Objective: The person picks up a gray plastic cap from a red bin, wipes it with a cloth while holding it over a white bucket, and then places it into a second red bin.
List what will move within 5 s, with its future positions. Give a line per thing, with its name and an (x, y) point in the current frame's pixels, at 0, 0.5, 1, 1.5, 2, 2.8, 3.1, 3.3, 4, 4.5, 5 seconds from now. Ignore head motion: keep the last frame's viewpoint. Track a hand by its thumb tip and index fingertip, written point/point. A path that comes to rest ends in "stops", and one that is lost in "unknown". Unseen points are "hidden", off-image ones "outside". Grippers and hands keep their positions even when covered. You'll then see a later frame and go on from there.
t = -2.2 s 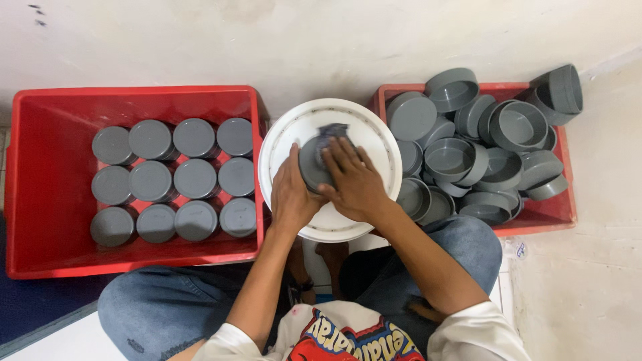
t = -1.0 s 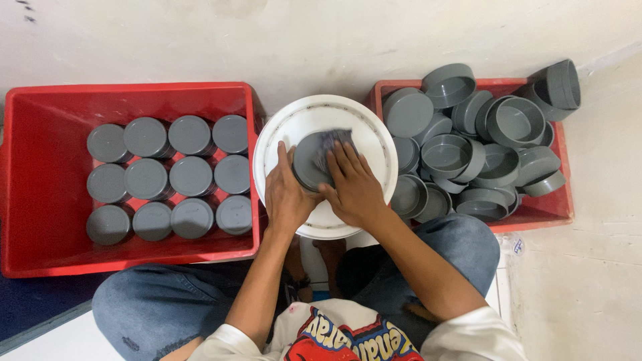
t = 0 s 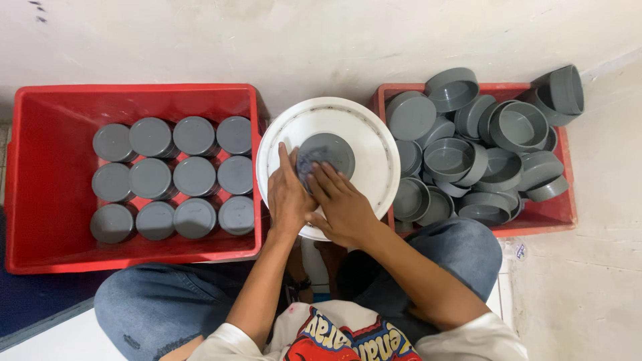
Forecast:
gray plastic cap: (326, 161) (326, 159) (323, 162) (322, 159) (323, 160) (325, 163) (320, 171) (323, 171) (277, 162) (137, 173) (118, 211)
dark patterned cloth: (315, 165) (305, 148) (323, 139) (340, 151) (333, 167) (352, 150) (365, 154) stops
left hand: (314, 189)/(279, 144) (311, 184)/(278, 149) (318, 183)/(281, 146) (326, 187)/(280, 142) (324, 186)/(279, 145) (330, 198)/(307, 153) (332, 204)/(301, 169) (324, 208)/(299, 161) (270, 201)/(249, 141) (142, 217)/(95, 169) (100, 226)/(93, 211)
right hand: (302, 217)/(309, 177) (294, 197)/(299, 159) (307, 181)/(317, 147) (322, 189)/(336, 156) (317, 211)/(326, 177) (343, 177)/(352, 153) (356, 172)/(361, 154) (342, 195)/(342, 169) (299, 193)/(299, 156) (173, 197)/(154, 160) (143, 227)/(123, 201)

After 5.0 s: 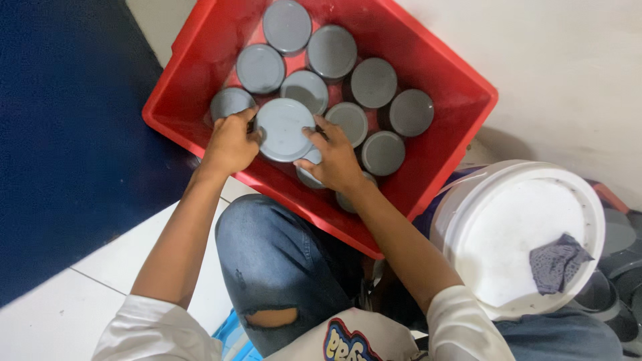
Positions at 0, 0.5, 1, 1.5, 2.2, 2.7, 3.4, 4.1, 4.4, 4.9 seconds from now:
gray plastic cap: (285, 129) (274, 138) (278, 136) (278, 143) stops
gray plastic cap: (591, 292) (591, 292) (591, 292) (591, 292) (591, 292) (591, 292) (595, 291) (581, 293) (580, 291) outside
left hand: (259, 133)/(257, 109) (263, 139)/(258, 135) (269, 135)/(264, 133) (265, 135)/(262, 130) (489, 221)/(532, 174) (612, 315)/outside (570, 311)/(586, 269) (572, 310)/(582, 274) (571, 309)/(586, 275) (616, 329)/outside
right hand: (297, 162)/(303, 127) (285, 162)/(287, 137) (289, 162)/(293, 139) (320, 165)/(330, 142) (481, 205)/(513, 181) (627, 310)/outside (610, 325)/(624, 320) (581, 308)/(586, 304) (572, 306)/(569, 300) (632, 344)/(631, 335)

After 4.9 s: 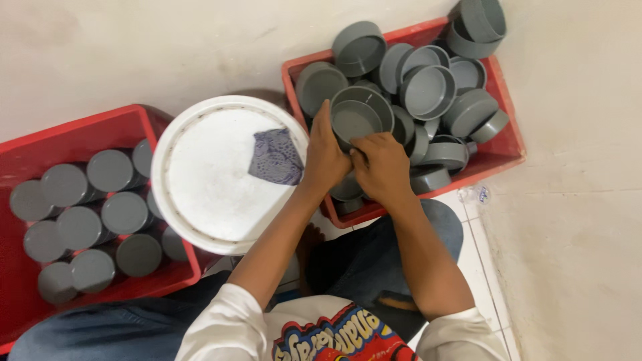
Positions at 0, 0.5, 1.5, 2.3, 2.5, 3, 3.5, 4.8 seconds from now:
dark patterned cloth: (276, 157) (276, 157) (222, 179) (228, 187) (213, 171) (177, 189) (199, 185) (211, 174)
gray plastic cap: (361, 117) (234, 156) (222, 169) (225, 168) (223, 169) (226, 167) stops
left hand: (348, 150)/(327, 99) (258, 188)/(188, 148) (238, 212)/(171, 167) (230, 208)/(173, 165) (238, 208)/(176, 166) (235, 204)/(170, 166) (235, 205)/(171, 164) (237, 204)/(178, 163)
right hand: (355, 150)/(352, 144) (252, 199)/(230, 189) (221, 214)/(233, 200) (214, 209)/(234, 206) (204, 194)/(208, 178) (164, 212)/(174, 167) (186, 201)/(204, 200) (201, 204)/(223, 197)

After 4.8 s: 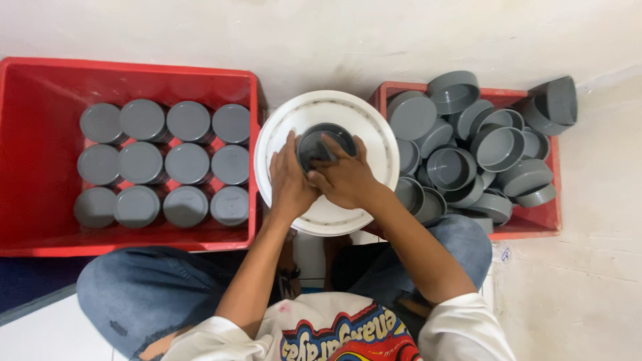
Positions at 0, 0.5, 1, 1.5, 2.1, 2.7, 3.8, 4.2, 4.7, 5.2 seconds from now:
dark patterned cloth: (319, 152) (334, 169) (374, 136) (324, 147) (327, 151) (340, 166) (342, 153) (337, 155) (336, 151) (341, 164)
left hand: (322, 186)/(290, 134) (322, 188)/(290, 135) (332, 184)/(330, 177) (306, 162)/(321, 162) (312, 164)/(319, 178) (316, 167)/(323, 174) (295, 173)/(285, 155) (323, 192)/(292, 153) (331, 188)/(293, 131) (325, 187)/(284, 132)
right hand: (306, 175)/(313, 177) (316, 188)/(334, 184) (383, 131)/(376, 131) (312, 187)/(304, 155) (321, 196)/(308, 156) (340, 153)/(327, 153) (343, 163)/(339, 152) (328, 183)/(325, 162) (327, 178)/(332, 151) (325, 199)/(337, 164)

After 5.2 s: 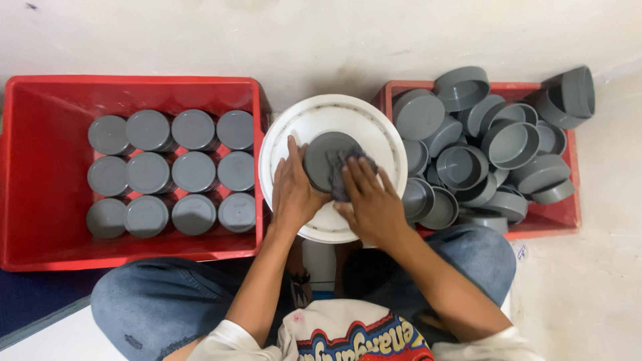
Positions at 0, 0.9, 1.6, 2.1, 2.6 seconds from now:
dark patterned cloth: (348, 169) (326, 147) (374, 159) (354, 168) (354, 168)
gray plastic cap: (332, 161) (328, 157) (334, 161) (320, 159) (193, 141)
left hand: (333, 192)/(289, 138) (325, 190)/(293, 139) (338, 198)/(304, 143) (315, 198)/(292, 144) (197, 186)/(148, 133)
right hand: (333, 205)/(344, 169) (311, 180)/(319, 147) (369, 177)/(373, 156) (336, 195)/(340, 154) (226, 173)/(208, 130)

